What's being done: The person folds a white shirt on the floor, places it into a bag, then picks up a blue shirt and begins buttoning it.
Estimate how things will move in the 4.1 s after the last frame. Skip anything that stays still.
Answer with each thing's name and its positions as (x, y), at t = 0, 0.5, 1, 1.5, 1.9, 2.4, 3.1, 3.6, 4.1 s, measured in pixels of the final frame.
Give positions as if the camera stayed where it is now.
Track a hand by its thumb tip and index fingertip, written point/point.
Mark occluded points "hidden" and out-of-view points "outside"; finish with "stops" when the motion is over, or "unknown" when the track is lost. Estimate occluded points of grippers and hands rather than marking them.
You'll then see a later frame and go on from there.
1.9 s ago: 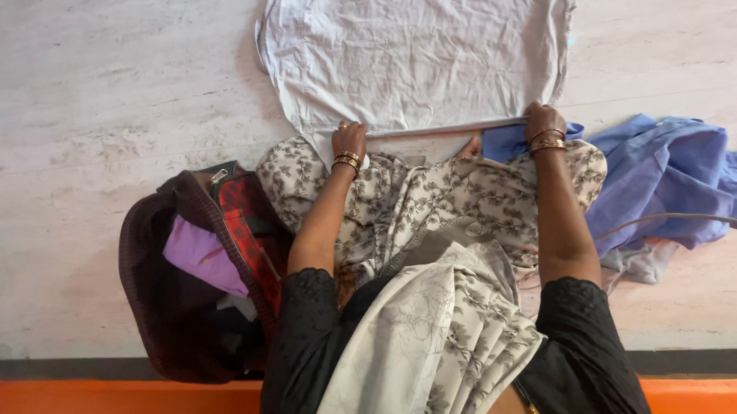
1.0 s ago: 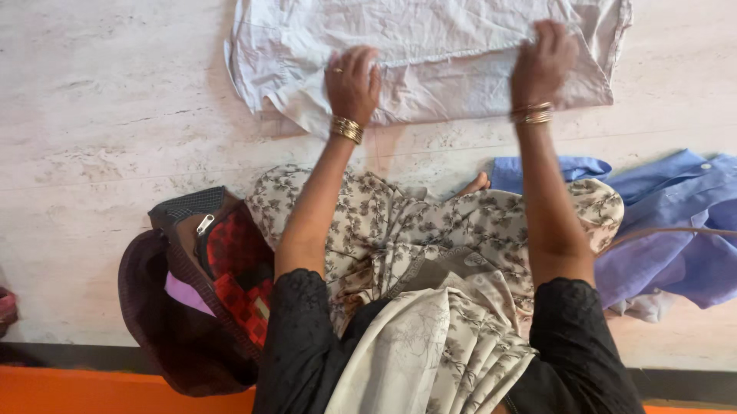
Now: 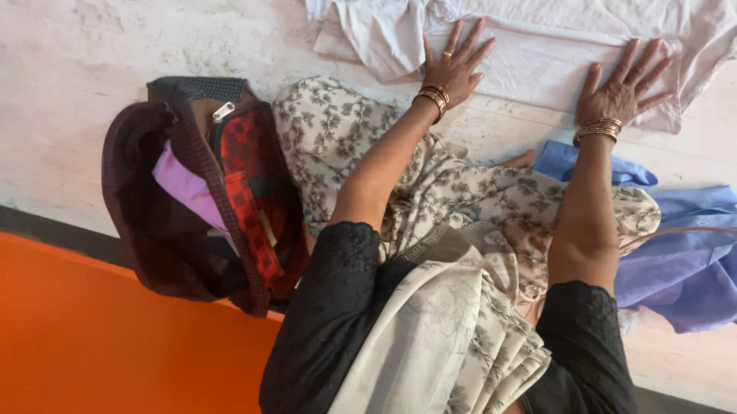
white shirt: (530, 48) (516, 49) (509, 32) (501, 37) (521, 38) (512, 49) (523, 3) outside (510, 42)
left hand: (480, 69)/(494, 36) (385, 58)/(385, 61) (414, 78)/(411, 69) (380, 104)/(383, 100) (461, 92)/(466, 58) (444, 108)/(445, 72) (452, 0)/outside outside (424, 21)/(428, 8)
right hand: (595, 65)/(637, 41) (411, 86)/(411, 88) (466, 52)/(481, 28) (467, 80)/(489, 37) (461, 100)/(474, 69) (446, 126)/(464, 94) (674, 16)/outside outside (682, 75)/(674, 68)

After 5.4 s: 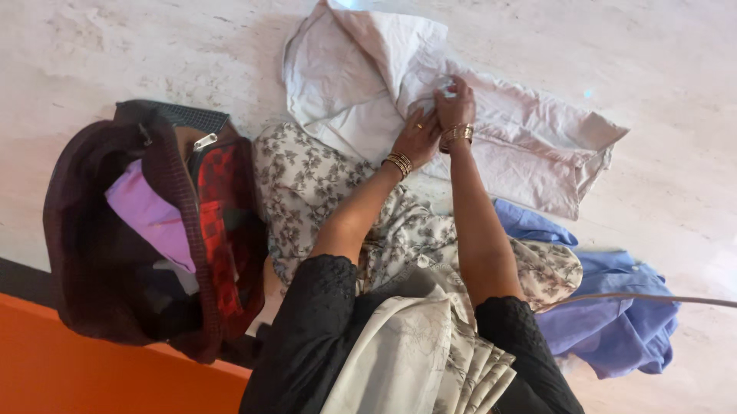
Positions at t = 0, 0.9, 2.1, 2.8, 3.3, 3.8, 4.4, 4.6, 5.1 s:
white shirt: (443, 109) (447, 115) (462, 122) (458, 144) (456, 133) (454, 127) (453, 120) stops
left hand: (439, 140)/(444, 118) (415, 134)/(412, 128) (421, 107)/(421, 80) (436, 125)/(446, 100) (442, 122)/(448, 96) (438, 119)/(444, 95) (429, 119)/(435, 89) (428, 121)/(432, 90) (444, 127)/(444, 119)
right hand: (442, 92)/(456, 80) (441, 106)/(453, 103) (578, 141)/(606, 128) (516, 140)/(544, 121) (452, 132)/(468, 109) (542, 143)/(570, 126) (596, 159)/(624, 170) (586, 154)/(601, 170) (565, 155)/(577, 156)

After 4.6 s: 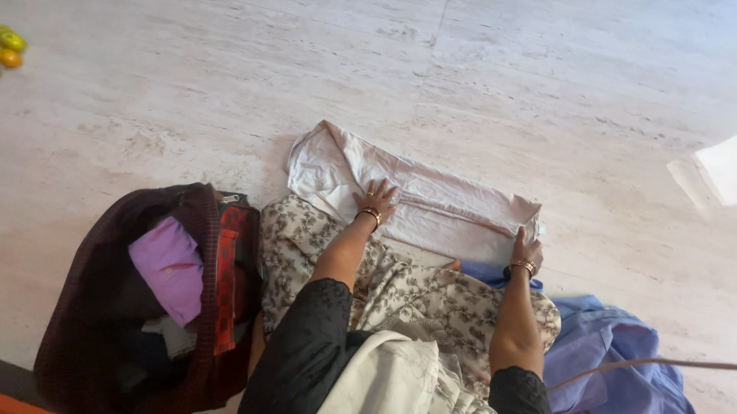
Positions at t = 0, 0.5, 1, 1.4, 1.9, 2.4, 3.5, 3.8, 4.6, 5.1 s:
white shirt: (415, 205) (414, 204) (384, 190) (380, 187) (387, 205) (386, 204) (366, 181) (369, 177) (373, 181) (378, 186)
left hand: (395, 209)/(397, 187) (408, 211)/(408, 207) (417, 191)/(427, 202) (424, 211)/(424, 199) (446, 249)/(450, 228) (450, 247)/(456, 226) (425, 201)/(432, 201) (414, 215)/(411, 204) (413, 218)/(408, 195) (418, 235)/(418, 210)
right hand: (520, 223)/(539, 238) (508, 229)/(518, 231) (439, 206)/(449, 195) (460, 224)/(465, 217) (447, 214)/(453, 199) (450, 211)/(456, 194) (422, 208)/(429, 192) (427, 205)/(430, 191) (420, 196)/(427, 182) (418, 205)/(424, 191)

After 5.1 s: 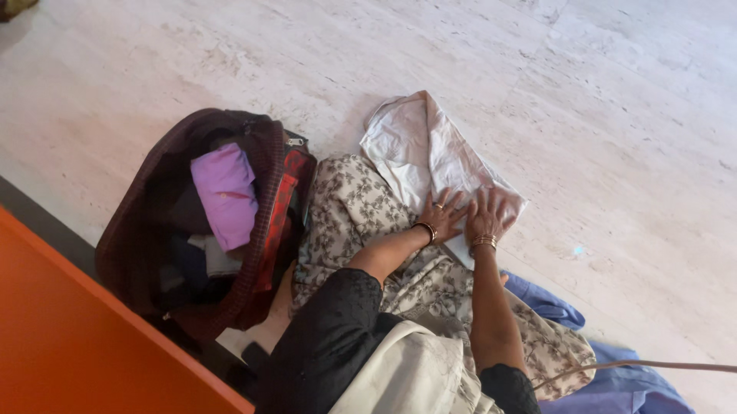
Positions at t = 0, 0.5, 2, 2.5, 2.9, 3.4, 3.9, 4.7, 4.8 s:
white shirt: (438, 167) (444, 168) (441, 167) (461, 193) (458, 182) (456, 173) (474, 206) (465, 195) (465, 191)
left hand: (463, 230)/(471, 205) (463, 227)/(481, 206) (460, 215)/(461, 189) (483, 233)/(485, 204) (476, 208)/(477, 199) (426, 182)/(422, 159) (446, 234)/(434, 213) (444, 207)/(436, 204) (444, 210)/(437, 203)
right hand: (474, 200)/(485, 187) (492, 216)/(519, 219) (470, 178)/(482, 163) (503, 217)/(521, 219) (482, 206)/(504, 191) (450, 199)/(465, 181) (450, 194)/(466, 177) (475, 197)/(504, 184) (471, 192)/(495, 182)

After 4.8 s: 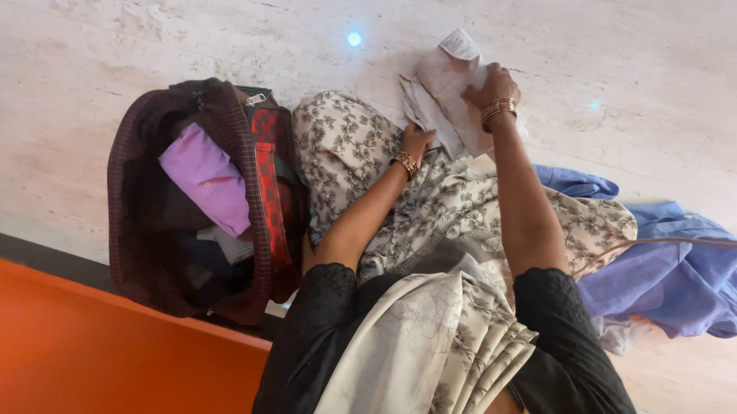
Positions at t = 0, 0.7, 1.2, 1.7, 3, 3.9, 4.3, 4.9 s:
white shirt: (455, 98) (442, 113) (441, 129) (443, 161) (219, 210) stops
blue button-up shirt: (670, 267) (670, 267) (670, 267) (670, 267) (670, 267) (670, 267) (670, 267) (688, 274)
left hand: (437, 127)/(428, 121) (449, 98)/(447, 75) (444, 117)/(441, 98) (454, 147)/(455, 128) (240, 207)/(236, 198) outside outside outside
right hand: (462, 96)/(486, 75) (449, 106)/(460, 88) (447, 123)/(459, 101) (447, 160)/(463, 148) (341, 173)/(332, 148) (596, 335)/(642, 325) (700, 321)/outside (671, 229)/(724, 242)

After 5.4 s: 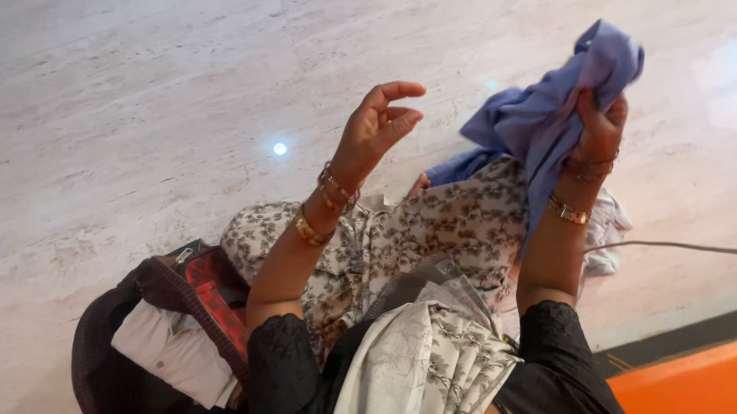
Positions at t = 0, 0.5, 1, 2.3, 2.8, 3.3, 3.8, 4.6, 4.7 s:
blue button-up shirt: (553, 121) (407, 152) (397, 152) (418, 105) (475, 84) (359, 139) (373, 136) (378, 153) (373, 155)
left hand: (411, 115)/(416, 87) (295, 141)/(310, 138) (301, 151)/(304, 148) (360, 158)/(326, 136) (328, 185)/(324, 179) (321, 209)/(305, 204) (326, 208)/(317, 205) (360, 247)/(344, 241) (356, 241)/(351, 242)
right hand: (583, 90)/(586, 77) (419, 146)/(421, 128) (369, 184)/(367, 170) unknown

